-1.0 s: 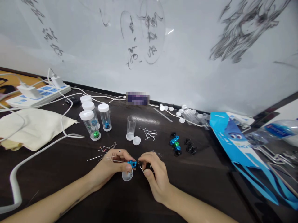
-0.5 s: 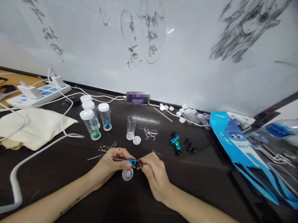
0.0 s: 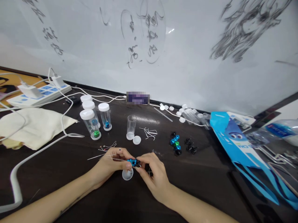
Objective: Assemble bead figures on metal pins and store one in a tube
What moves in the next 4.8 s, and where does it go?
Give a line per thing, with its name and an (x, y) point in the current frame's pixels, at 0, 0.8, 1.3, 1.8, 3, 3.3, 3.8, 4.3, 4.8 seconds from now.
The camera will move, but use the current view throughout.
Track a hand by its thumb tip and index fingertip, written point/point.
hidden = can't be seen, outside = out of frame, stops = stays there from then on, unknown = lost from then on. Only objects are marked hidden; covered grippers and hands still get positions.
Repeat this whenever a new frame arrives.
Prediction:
right hand: (138, 168)/(137, 164) (138, 168)/(137, 164) (137, 168)/(136, 165) (137, 168)/(139, 171) (139, 166)/(138, 162) (139, 165)/(140, 170) (138, 166)/(137, 165) (137, 167)/(138, 164) (138, 166)/(138, 168)

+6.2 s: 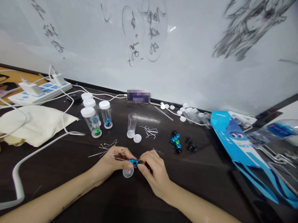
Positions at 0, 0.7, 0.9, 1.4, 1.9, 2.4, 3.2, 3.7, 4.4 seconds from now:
right hand: (139, 164)/(139, 168) (137, 166)/(139, 168) (137, 165)/(138, 163) (137, 166)/(138, 166) (136, 166)/(140, 168) (138, 167)/(139, 168) (138, 165)/(137, 162) (138, 166)/(137, 161) (138, 167)/(138, 170)

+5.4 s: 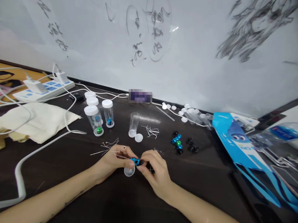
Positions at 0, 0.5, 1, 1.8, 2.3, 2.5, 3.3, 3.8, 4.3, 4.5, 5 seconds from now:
right hand: (140, 165)/(140, 165) (139, 165)/(140, 164) (140, 165)/(141, 166) (146, 165)/(139, 160) (146, 163)/(140, 164) (143, 165)/(142, 169) (141, 166)/(141, 167) (139, 165)/(141, 164) (144, 163)/(140, 165) stops

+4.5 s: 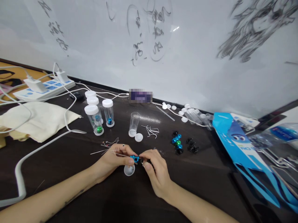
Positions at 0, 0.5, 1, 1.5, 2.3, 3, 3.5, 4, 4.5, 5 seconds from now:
right hand: (147, 163)/(139, 161) (145, 162)/(140, 165) (141, 165)/(141, 164) (141, 163)/(141, 167) (150, 163)/(140, 157) (151, 161)/(140, 154) (140, 161)/(141, 164) (140, 161)/(139, 161) (140, 161)/(139, 158) (141, 161)/(141, 166)

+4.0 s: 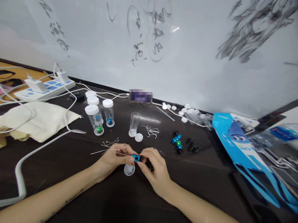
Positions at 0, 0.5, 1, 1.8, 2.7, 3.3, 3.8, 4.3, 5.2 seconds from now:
right hand: (140, 161)/(140, 161) (140, 161)/(139, 157) (141, 161)/(141, 165) (141, 161)/(141, 166) (139, 163)/(140, 162) (139, 163)/(141, 167) (139, 164)/(141, 167) (139, 164)/(139, 158) (152, 165)/(139, 156)

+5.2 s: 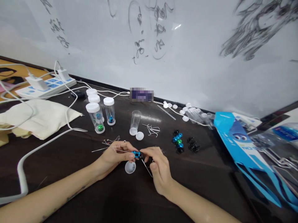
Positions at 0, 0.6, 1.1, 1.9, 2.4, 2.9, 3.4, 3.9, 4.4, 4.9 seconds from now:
blue and black bead figure on metal pins: (137, 155) (137, 155) (138, 157) (138, 163) (140, 168) (139, 163) (139, 163) (138, 159) stops
left hand: (137, 156)/(137, 154) (137, 156)/(137, 154) (138, 159)/(137, 156) (140, 166)/(140, 163) (139, 175)/(139, 169) (139, 169)/(137, 164) (138, 167)/(137, 162) (138, 165)/(136, 160) (137, 164)/(136, 159) (137, 163)/(136, 158)
right hand: (153, 163)/(140, 155) (155, 162)/(141, 155) (143, 162)/(140, 158) (136, 171)/(142, 172) (146, 168)/(142, 171) (145, 170)/(140, 160) (145, 166)/(141, 163) (144, 163)/(142, 161) (145, 163)/(142, 159) (144, 164)/(145, 155)

